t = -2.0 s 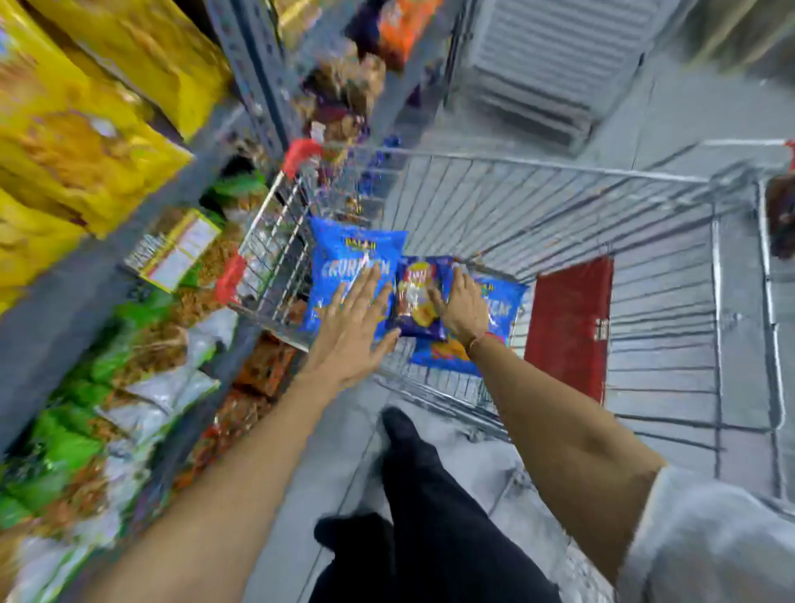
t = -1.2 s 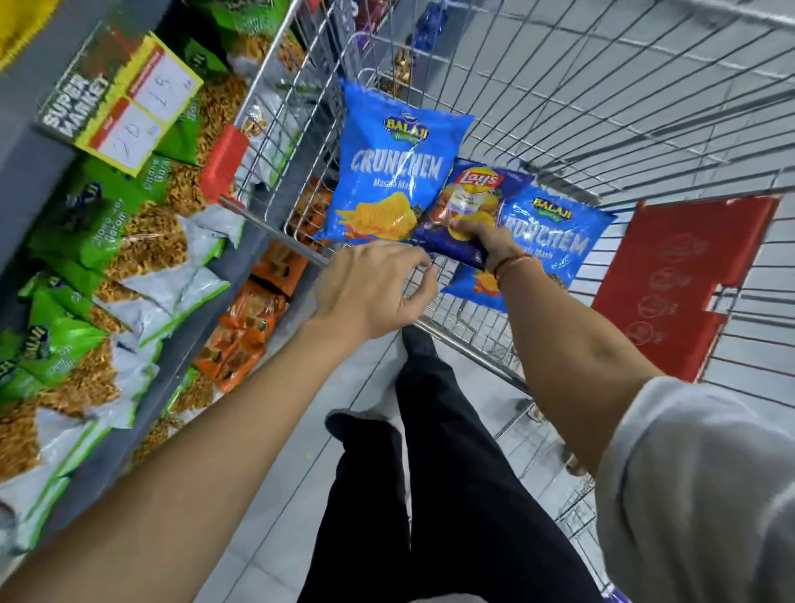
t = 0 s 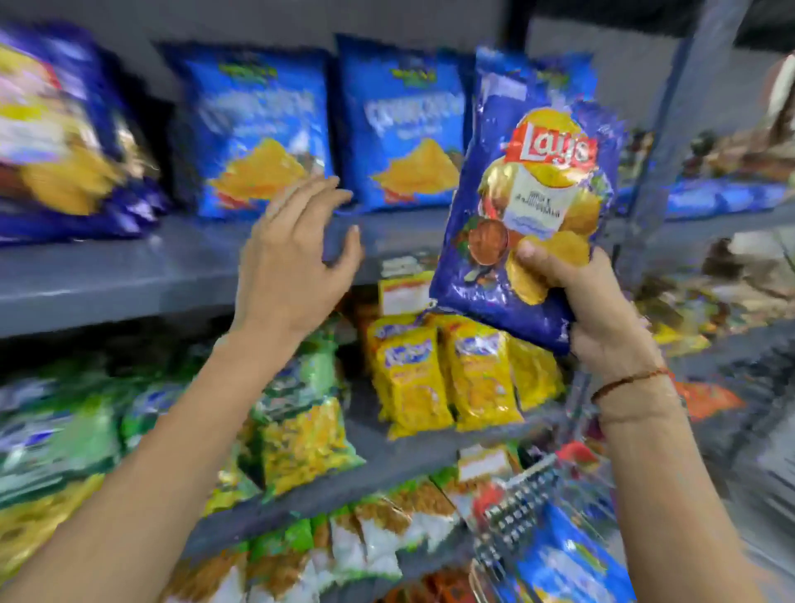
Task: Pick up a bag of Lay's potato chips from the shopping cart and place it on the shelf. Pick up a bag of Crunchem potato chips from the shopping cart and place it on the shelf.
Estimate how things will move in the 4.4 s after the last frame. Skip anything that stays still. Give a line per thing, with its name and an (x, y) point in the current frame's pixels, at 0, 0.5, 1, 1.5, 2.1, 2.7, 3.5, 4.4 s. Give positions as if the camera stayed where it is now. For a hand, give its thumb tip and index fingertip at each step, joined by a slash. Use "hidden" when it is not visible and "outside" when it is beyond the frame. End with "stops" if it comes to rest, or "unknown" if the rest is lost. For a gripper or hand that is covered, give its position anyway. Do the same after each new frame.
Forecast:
dark blue Lay's chips bag: (532, 218) (138, 102) outside (6, 150) (37, 192) stops
blue Balaji Crunchem chips bag: (571, 566) (571, 566) (571, 566) (571, 566) (571, 566) (571, 566) (565, 583) (706, 438)
left hand: (348, 228)/(343, 197) outside outside outside (274, 295)/(280, 304) (560, 555)/(557, 536) outside/(523, 562) (652, 478)/(636, 429)
right hand: (516, 250)/(515, 225) (125, 137)/(149, 125) outside/(40, 138) outside/(68, 167) (378, 280)/(393, 264) (609, 579)/(620, 582) outside (712, 470)/(737, 457)

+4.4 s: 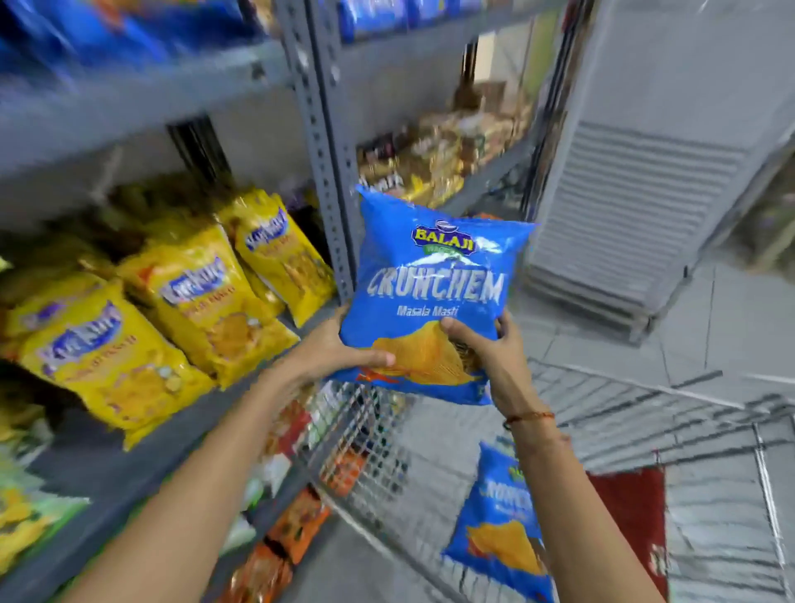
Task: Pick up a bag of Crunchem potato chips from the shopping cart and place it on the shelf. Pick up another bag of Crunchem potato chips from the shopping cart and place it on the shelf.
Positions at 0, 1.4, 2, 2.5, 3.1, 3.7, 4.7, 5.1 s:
blue Balaji Crunchem chips bag: (430, 298) outside outside stops
blue Balaji Crunchem chips bag: (507, 522) (507, 522) (507, 522) (507, 522) (512, 508) (505, 499) (252, 154) hidden
left hand: (394, 361)/(382, 311) outside outside (410, 430)/(404, 407) (489, 526)/(463, 491) (487, 535)/(471, 518) (211, 269)/(171, 208) unknown
right hand: (441, 326)/(457, 304) outside (72, 71)/(112, 41) (472, 439)/(490, 437) (514, 525)/(537, 538) (507, 524)/(515, 515) (262, 223)/(280, 183) unknown

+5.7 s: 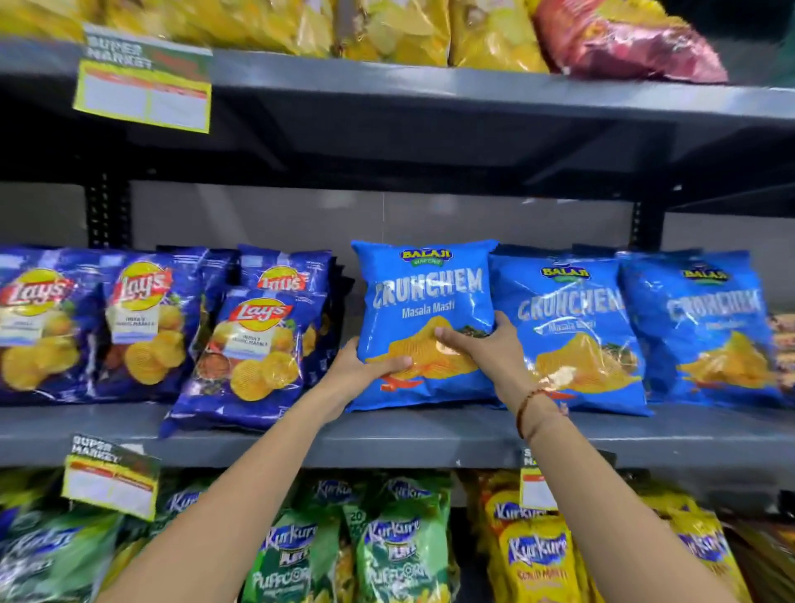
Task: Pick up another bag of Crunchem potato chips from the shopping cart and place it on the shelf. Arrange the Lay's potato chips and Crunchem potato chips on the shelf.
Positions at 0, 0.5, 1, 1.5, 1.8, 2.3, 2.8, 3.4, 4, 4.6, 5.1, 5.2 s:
dark blue Lay's chips bag: (246, 358) (246, 358) (246, 358) (247, 357) (265, 327) (268, 315) (267, 322) (265, 323) (257, 325) stops
left hand: (412, 363)/(386, 343) (400, 350)/(350, 302) (212, 351)/(189, 337) (233, 388)/(237, 371) (244, 372)/(242, 342) (242, 386)/(226, 349) (232, 386)/(211, 364) (221, 369)/(200, 347) (379, 315)/(348, 313) (398, 317)/(381, 310) (413, 355)/(366, 317) (407, 343)/(355, 304)
right hand: (434, 329)/(469, 313) (439, 328)/(494, 295) (277, 358)/(315, 348) (234, 356)/(270, 340) (257, 337)/(283, 314) (251, 334)/(296, 306) (253, 341)/(298, 309) (275, 339)/(314, 320) (469, 306)/(496, 307) (475, 291)/(481, 294) (469, 316)/(505, 302) (479, 316)/(518, 288)

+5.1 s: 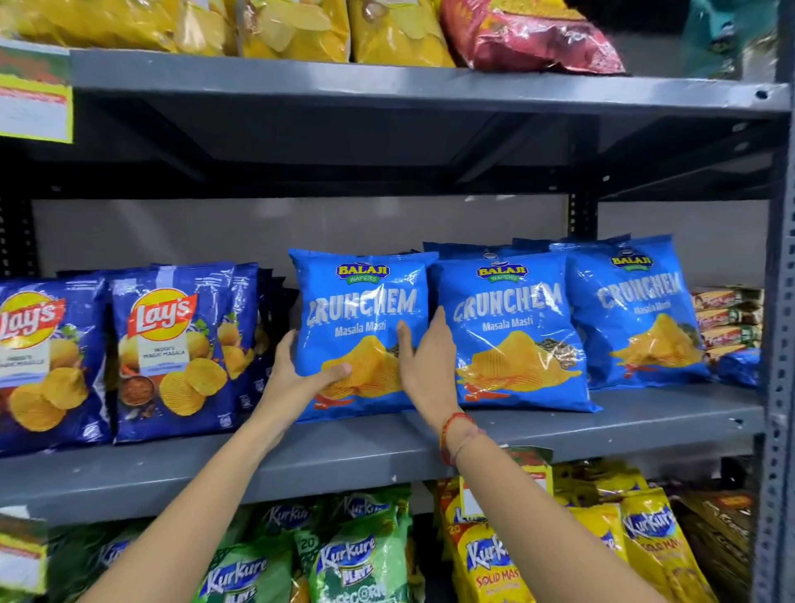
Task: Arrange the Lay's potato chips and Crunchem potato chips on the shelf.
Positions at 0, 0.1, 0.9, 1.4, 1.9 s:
left hand: (348, 367)/(299, 331) (340, 355)/(283, 318) (496, 324)/(442, 317) (495, 333)/(449, 310) (496, 348)/(447, 320)
right hand: (401, 321)/(440, 304) (409, 321)/(448, 288) (529, 321)/(538, 323) (538, 321)/(541, 313) (548, 326)/(574, 314)

